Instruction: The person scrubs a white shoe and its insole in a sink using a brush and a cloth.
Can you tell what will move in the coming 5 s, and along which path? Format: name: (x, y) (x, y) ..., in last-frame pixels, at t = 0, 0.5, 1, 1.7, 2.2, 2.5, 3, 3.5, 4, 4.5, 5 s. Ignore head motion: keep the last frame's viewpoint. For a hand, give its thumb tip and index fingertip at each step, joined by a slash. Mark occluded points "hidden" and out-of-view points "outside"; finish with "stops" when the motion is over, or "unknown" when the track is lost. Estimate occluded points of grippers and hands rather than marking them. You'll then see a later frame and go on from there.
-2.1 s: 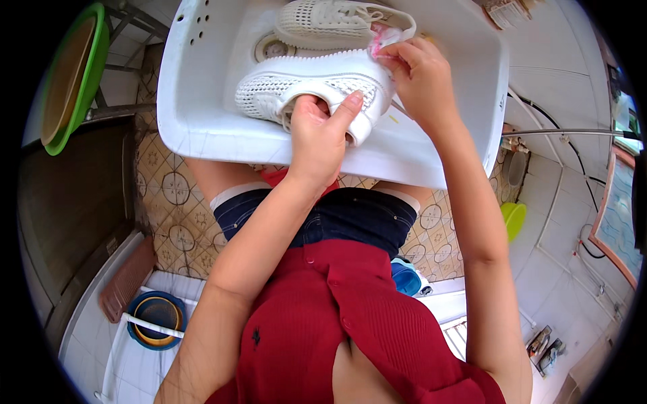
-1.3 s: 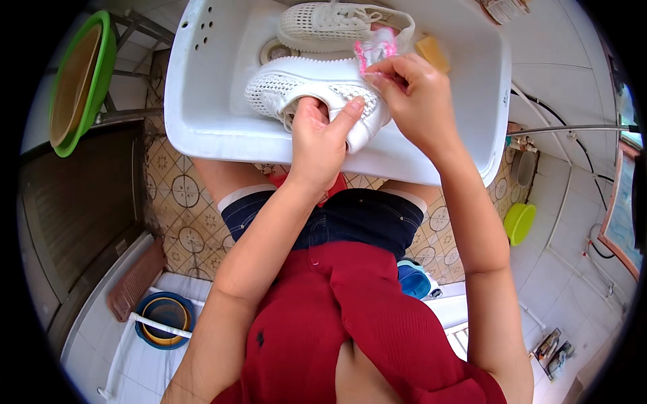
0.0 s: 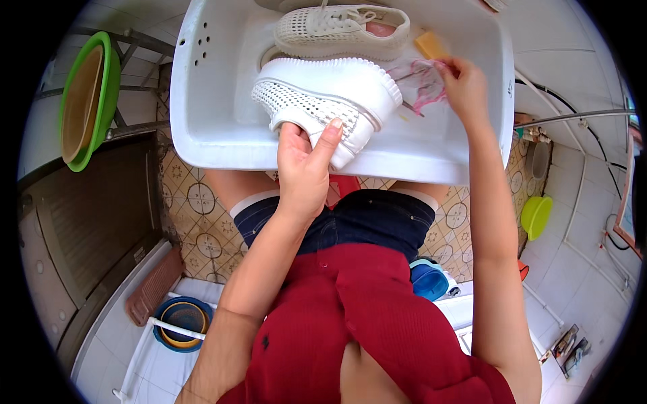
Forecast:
white mesh shoe: (327, 99) (293, 92) (278, 97) (282, 97) (275, 95) (282, 97) (284, 95) (290, 95) (292, 87) (300, 9) outside
brown scrubbing brush: (410, 107) (359, 74) (376, 51) (349, 56) (323, 48) (370, 88) (349, 88) (353, 53) (377, 23) (440, 83) (418, 75)
left hand: (334, 120)/(324, 103) (287, 110)/(281, 95) (302, 105)/(294, 93) (313, 104)/(303, 92) (322, 103)/(311, 87) (315, 100)/(307, 89) (311, 99)/(302, 83) (310, 102)/(301, 84) (304, 97)/(296, 83) (310, 5)/(306, 10) outside
right hand: (436, 63)/(438, 60) (358, 83)/(373, 67) (384, 61)/(388, 38) (356, 67)/(361, 44) (333, 58)/(340, 48) (372, 98)/(385, 85) (351, 100)/(368, 91) (356, 63)/(367, 57) (375, 39)/(386, 28) (438, 82)/(447, 84) (423, 87)/(426, 67)

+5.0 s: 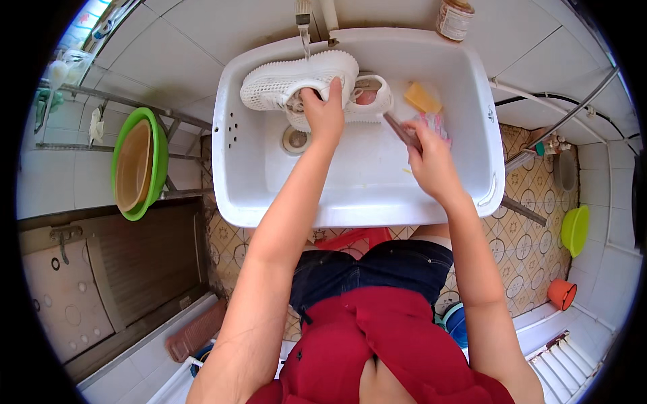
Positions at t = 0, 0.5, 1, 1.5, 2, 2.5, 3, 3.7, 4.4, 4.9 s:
brown scrubbing brush: (401, 132) (308, 54) (325, 41) (331, 133) (334, 194) (348, 190) (369, 184) (360, 178) (354, 174) (367, 193)
red plastic stool: (353, 239) (353, 239) (353, 239) (353, 239) (353, 239) (353, 239) (353, 239) (353, 239) (302, 313) (302, 286)
left hand: (338, 76)/(321, 77) (323, 120)/(318, 118) (294, 154)/(289, 148) (292, 150)/(285, 147) (303, 173)/(297, 168) (268, 173)/(255, 144) (268, 167)/(263, 138) (255, 154)/(249, 132) (301, 301)/(308, 312) (295, 276)/(306, 275)
right hand: (409, 141)/(408, 123) (302, 46)/(301, 55) (320, 46)/(321, 43) (343, 135)/(335, 120) (344, 199)/(344, 193) (356, 195)/(353, 187) (374, 190)/(372, 182) (363, 178)/(364, 176) (361, 174)/(363, 173) (370, 191)/(373, 189)

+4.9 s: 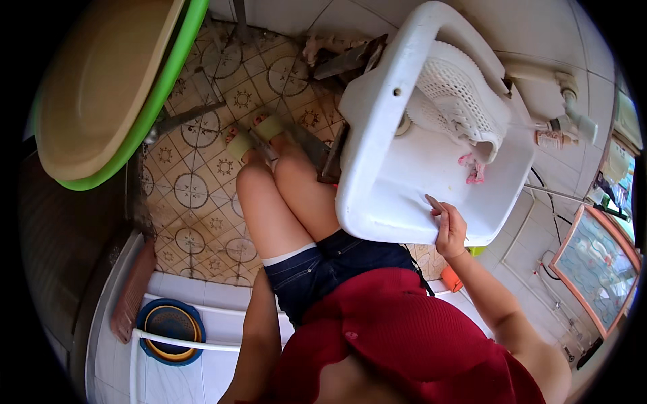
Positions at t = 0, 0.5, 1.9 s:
brown scrubbing brush: (435, 204) (427, 183) (488, 134)
red plastic stool: (297, 251) (366, 222) hidden
left hand: (269, 229)/(278, 228) (195, 242)/(197, 233) (431, 254)/(431, 228)
right hand: (444, 208)/(437, 201) (437, 191)/(435, 185) (488, 146)/(488, 132)

